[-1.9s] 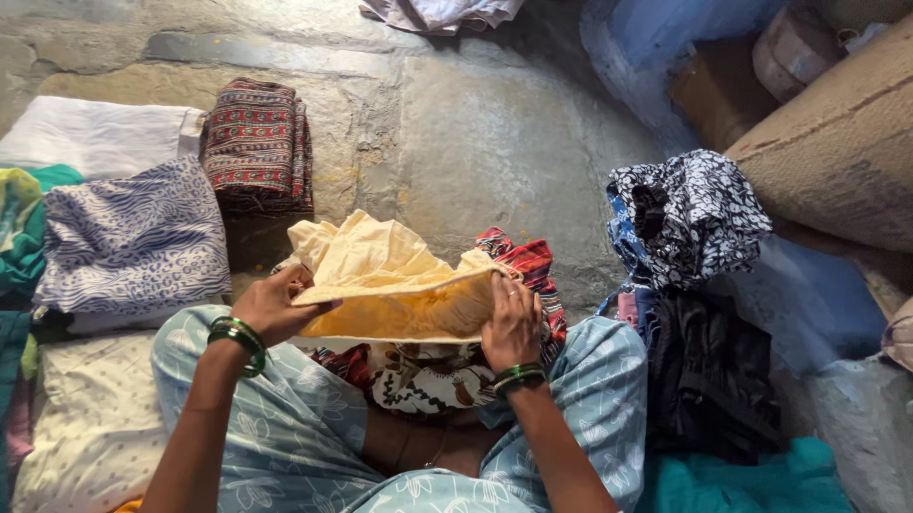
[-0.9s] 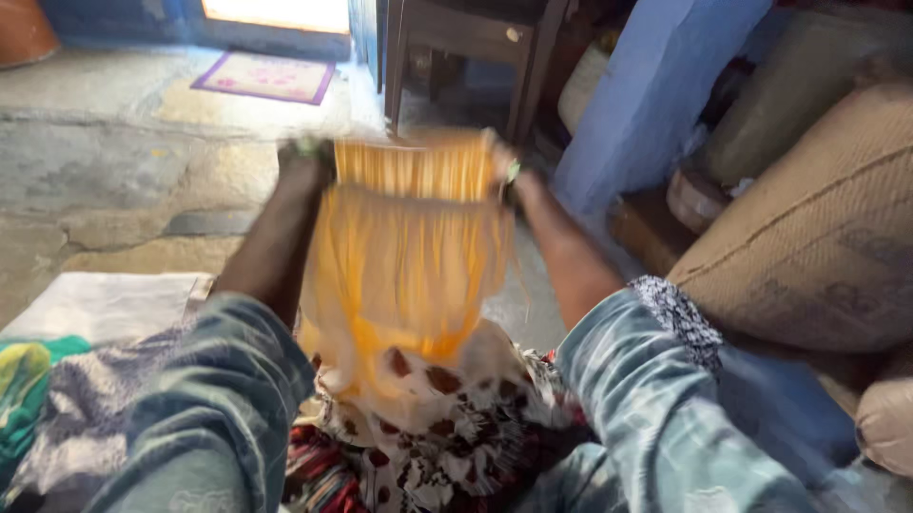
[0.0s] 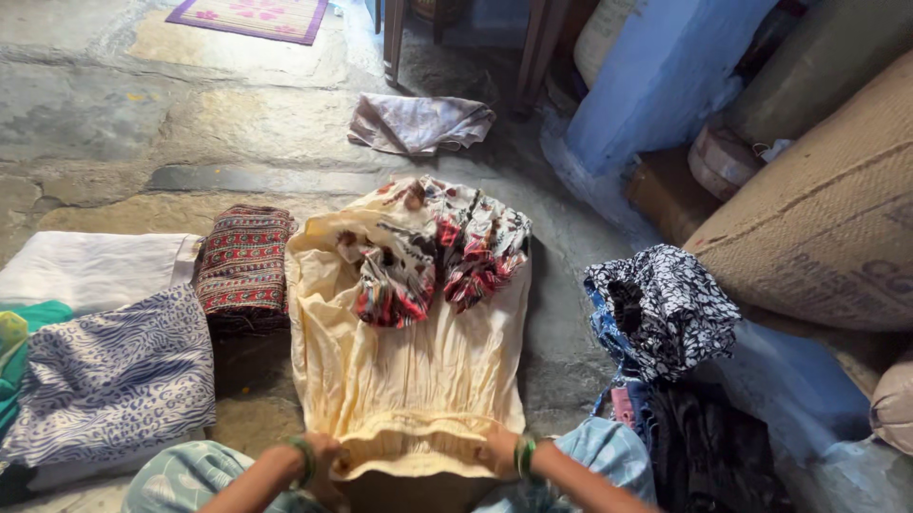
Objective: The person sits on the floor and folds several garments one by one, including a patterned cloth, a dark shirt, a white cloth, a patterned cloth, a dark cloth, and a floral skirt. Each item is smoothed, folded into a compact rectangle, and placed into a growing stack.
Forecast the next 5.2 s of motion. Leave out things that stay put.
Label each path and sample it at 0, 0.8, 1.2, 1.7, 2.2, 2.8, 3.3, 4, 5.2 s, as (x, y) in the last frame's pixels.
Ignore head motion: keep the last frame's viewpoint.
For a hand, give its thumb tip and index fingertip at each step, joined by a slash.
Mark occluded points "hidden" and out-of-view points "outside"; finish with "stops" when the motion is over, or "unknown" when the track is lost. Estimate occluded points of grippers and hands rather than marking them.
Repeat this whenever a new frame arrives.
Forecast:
cream floral skirt with red border: (409, 328) (432, 211) (426, 269) (429, 329) (425, 364) (422, 333) (418, 260) (422, 303) (367, 328)
left hand: (350, 473)/(346, 467) (324, 326)/(324, 319) (317, 406)/(355, 394) (291, 490)/(306, 481) outside (348, 231)/(335, 219) (353, 316)/(314, 292) (203, 337)/(196, 353) (199, 365)/(225, 374)
right hand: (482, 457)/(487, 454) (507, 353)/(500, 318) (500, 422)/(492, 403) (529, 509)/(514, 489) outside (513, 258)/(521, 253) (502, 303)/(551, 281) (640, 336)/(638, 353) (262, 345)/(272, 346)

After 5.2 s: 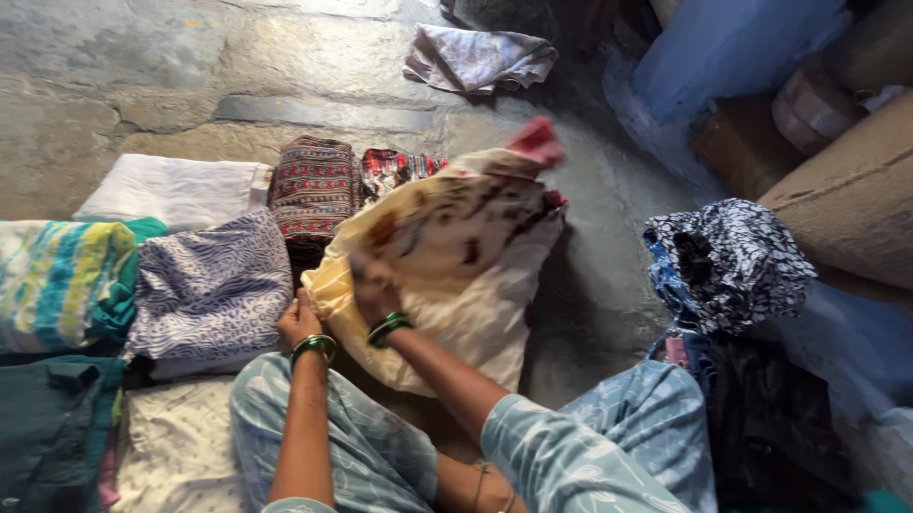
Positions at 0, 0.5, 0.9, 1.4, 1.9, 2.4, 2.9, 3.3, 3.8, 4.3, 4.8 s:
cream floral skirt with red border: (442, 264) (418, 259) (422, 274) (450, 268) (460, 274) (460, 283) (460, 277) (461, 275) (463, 275) (477, 256) (496, 244)
left hand: (299, 288)/(317, 298) (324, 288)/(297, 323) (331, 292)/(306, 315) (336, 299)/(321, 310) (347, 300)/(343, 319) (417, 394)/(420, 358) (363, 340)/(363, 338) (374, 368)/(393, 367) (383, 362)/(385, 358) (389, 306)/(405, 291) (355, 187)/(382, 167)
right hand: (353, 273)/(359, 275) (381, 352)/(388, 300) (533, 373)/(519, 341) (591, 335)/(579, 320) (614, 324)/(615, 309) (596, 341)/(598, 310) (584, 322)/(579, 316) (600, 336)/(593, 329) (585, 375)/(569, 373) (619, 308)/(616, 312) (638, 229)/(638, 222)

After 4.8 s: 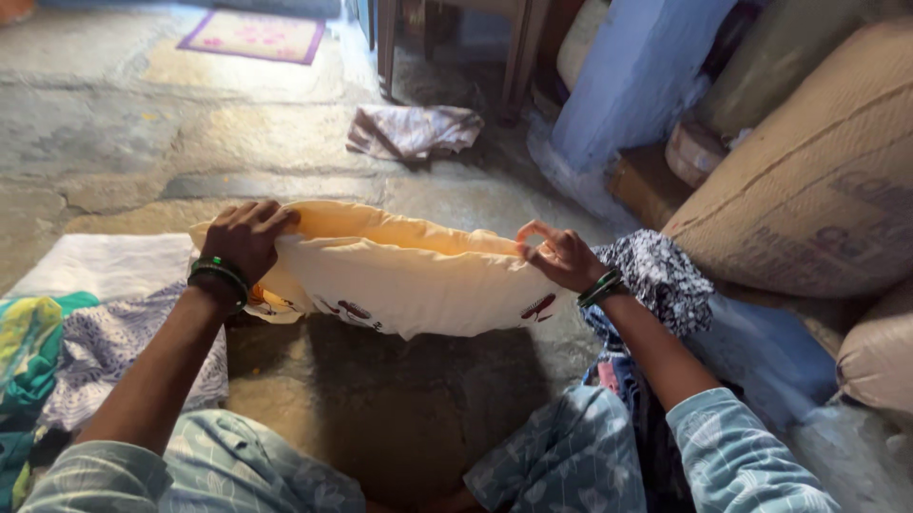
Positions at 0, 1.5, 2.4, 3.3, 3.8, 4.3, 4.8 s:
cream floral skirt with red border: (399, 274) (423, 238) (430, 179) (419, 285) (427, 336) stops
left hand: (267, 233)/(291, 215) (303, 144)/(273, 114) (323, 83)/(320, 74) (330, 357)/(341, 345) (333, 438)/(349, 429) (369, 292)/(340, 289) (302, 267)/(292, 264)
right hand: (523, 251)/(526, 246) (586, 123)/(592, 108) (558, 91)/(579, 98) (550, 367)/(535, 362) (571, 390)/(570, 391) (478, 307)/(487, 284) (473, 303)/(482, 281)

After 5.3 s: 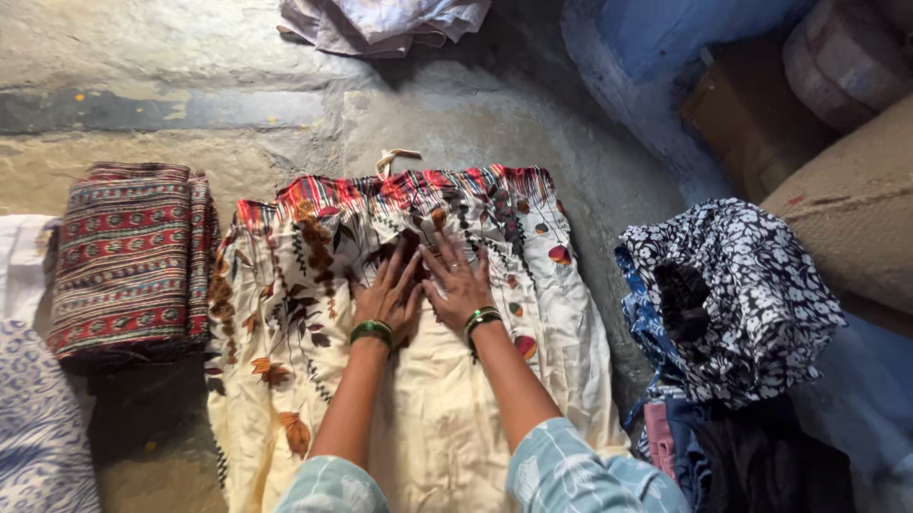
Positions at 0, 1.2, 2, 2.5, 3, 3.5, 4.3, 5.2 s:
cream floral skirt with red border: (417, 349) (425, 342) (424, 356) (389, 343) (448, 338) (469, 308) (419, 397) (415, 361)
left hand: (423, 288)/(418, 252) (303, 308)/(207, 300) (244, 279)/(209, 286) (175, 218)/(166, 209) (439, 184)/(404, 169) (484, 229)/(471, 203) (308, 449)/(276, 410) (409, 404)/(374, 363)
right hand: (423, 282)/(419, 242) outside/(279, 487) outside (399, 477)/(367, 468) (560, 429)/(547, 412) (571, 404)/(619, 380) outside (384, 250)/(381, 226)

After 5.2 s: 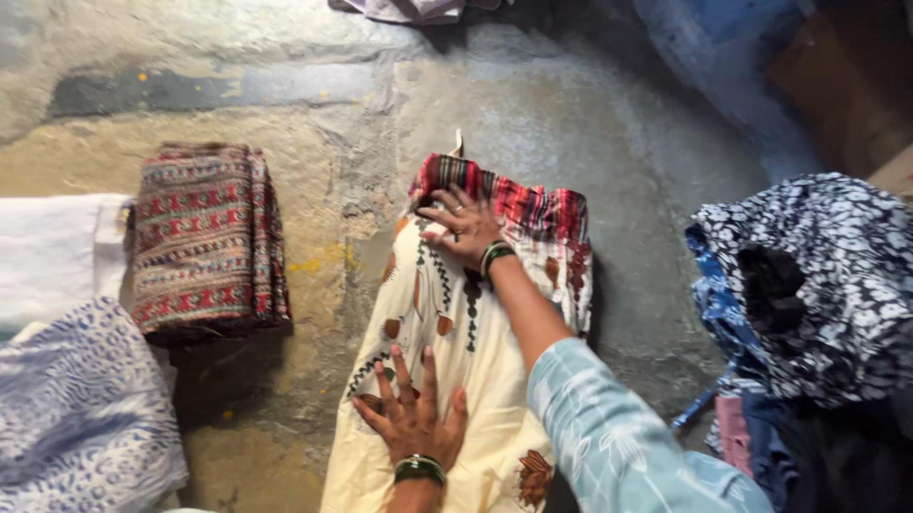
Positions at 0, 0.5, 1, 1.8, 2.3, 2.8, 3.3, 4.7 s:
cream floral skirt with red border: (464, 349) (436, 367) (435, 370) (439, 382) (451, 401) (453, 414) (451, 403) (500, 413)
left hand: (459, 393)/(425, 351) (414, 381)/(429, 326) (415, 421)/(404, 377) (319, 459)/(252, 456) (279, 441)/(245, 415) (401, 379)/(374, 331) (369, 377)/(334, 329) (440, 468)/(402, 377)
right hand: (432, 232)/(428, 207) (579, 312)/(605, 285) (374, 443)/(357, 407) (588, 353)/(651, 335) (622, 417)/(681, 373) (444, 385)/(445, 333) (543, 323)/(584, 281) (455, 350)/(417, 338)

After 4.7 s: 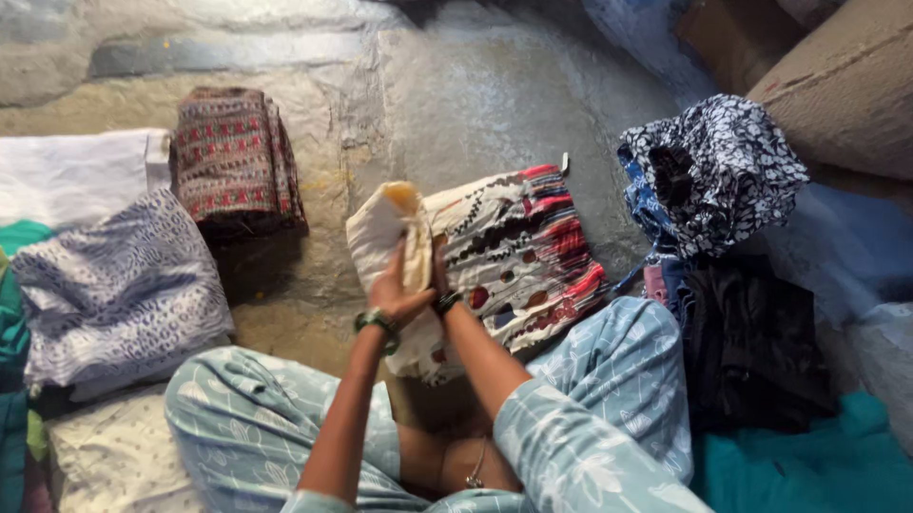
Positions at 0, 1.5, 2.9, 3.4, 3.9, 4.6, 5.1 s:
cream floral skirt with red border: (471, 268) (468, 255) (439, 298) (437, 317) (444, 291) stops
left hand: (430, 297)/(397, 239) (460, 324)/(452, 294) (378, 393)/(391, 348) (413, 271)/(445, 289) (331, 275)/(368, 276) (396, 257)/(381, 230) (418, 266)/(392, 234)
right hand: (434, 228)/(407, 234) (377, 236)/(382, 200) (468, 403)/(422, 342) (492, 351)/(470, 349) (474, 248)/(481, 258) (408, 283)/(403, 254) (425, 288)/(419, 250)

